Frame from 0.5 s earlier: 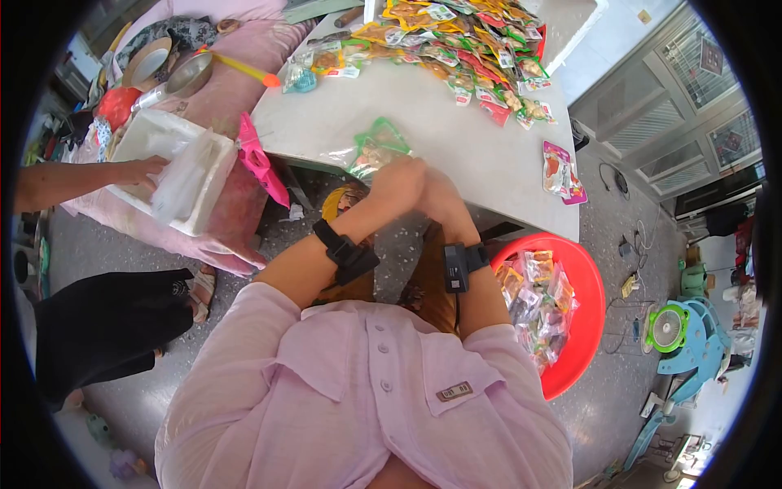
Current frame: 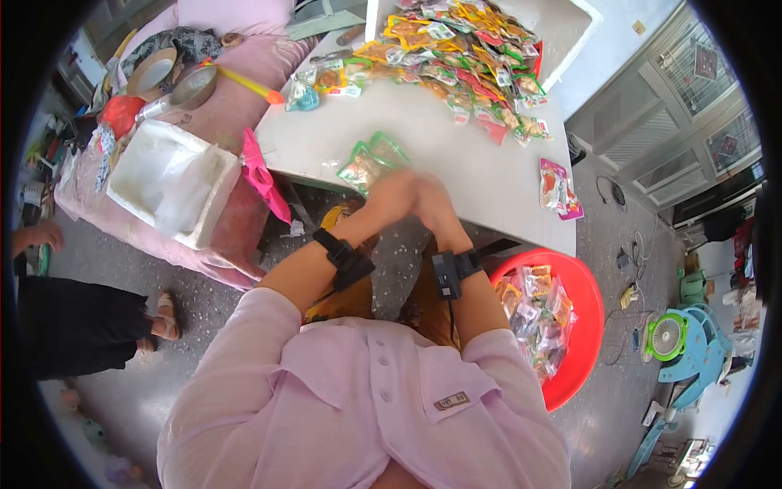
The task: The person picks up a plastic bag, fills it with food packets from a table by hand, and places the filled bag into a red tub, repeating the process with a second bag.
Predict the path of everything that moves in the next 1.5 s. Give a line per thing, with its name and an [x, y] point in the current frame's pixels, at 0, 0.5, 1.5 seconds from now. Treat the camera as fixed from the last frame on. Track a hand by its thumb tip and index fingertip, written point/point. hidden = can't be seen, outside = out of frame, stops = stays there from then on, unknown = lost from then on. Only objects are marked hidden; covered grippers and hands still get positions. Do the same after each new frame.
clear plastic bag with green food packets: [374, 164] [394, 156] [394, 168]
left hand: [411, 184]/[416, 177] [436, 182]/[433, 181] [438, 74]/[439, 68]
right hand: [408, 187]/[405, 180] [455, 175]/[460, 171] [450, 179]/[454, 175]

